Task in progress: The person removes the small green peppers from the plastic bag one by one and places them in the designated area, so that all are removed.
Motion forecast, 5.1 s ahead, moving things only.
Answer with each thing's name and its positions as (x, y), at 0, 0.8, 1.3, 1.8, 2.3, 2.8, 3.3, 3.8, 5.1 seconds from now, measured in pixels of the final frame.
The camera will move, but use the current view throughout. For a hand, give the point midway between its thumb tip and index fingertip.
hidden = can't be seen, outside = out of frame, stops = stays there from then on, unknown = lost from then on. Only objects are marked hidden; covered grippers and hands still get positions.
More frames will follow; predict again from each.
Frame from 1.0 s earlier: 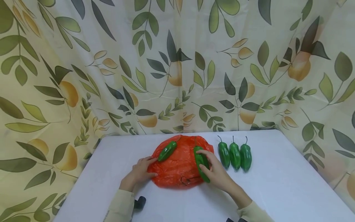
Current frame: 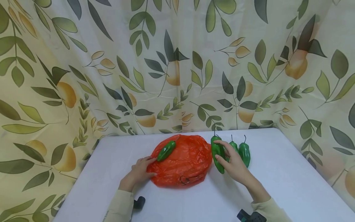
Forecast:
small green pepper: (218, 154) (236, 147) (247, 147) (256, 148) (257, 156) (254, 156) stops
right hand: (221, 148) (238, 141) (250, 141) (259, 144) (261, 150) (259, 151) (257, 150) (258, 146) (204, 150)

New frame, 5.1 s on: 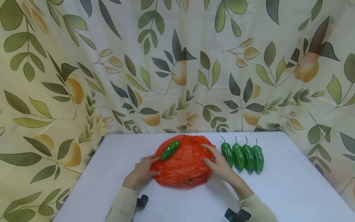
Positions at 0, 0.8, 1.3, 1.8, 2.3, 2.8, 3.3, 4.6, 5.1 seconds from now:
small green pepper: (170, 150) (170, 150) (170, 150) (170, 150) (172, 154) (174, 155) (181, 154) (200, 159) (208, 156)
right hand: (209, 151) (184, 155) (176, 151) (173, 152) (175, 155) (177, 156) (184, 155) (204, 160) (212, 158)

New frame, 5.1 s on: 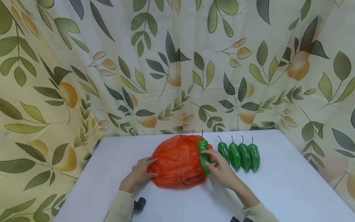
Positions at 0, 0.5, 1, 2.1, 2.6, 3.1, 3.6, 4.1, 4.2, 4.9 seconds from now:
small green pepper: (204, 156) (216, 151) (233, 147) (256, 143) (269, 152) (266, 158) stops
right hand: (208, 157) (220, 152) (236, 146) (259, 144) (272, 151) (270, 156) (270, 154) (270, 154) (269, 154) (271, 150)

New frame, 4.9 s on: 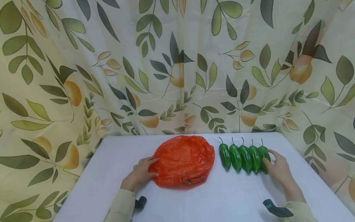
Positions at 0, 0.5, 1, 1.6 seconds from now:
right hand: (272, 153) (269, 143) (250, 137) (236, 141)

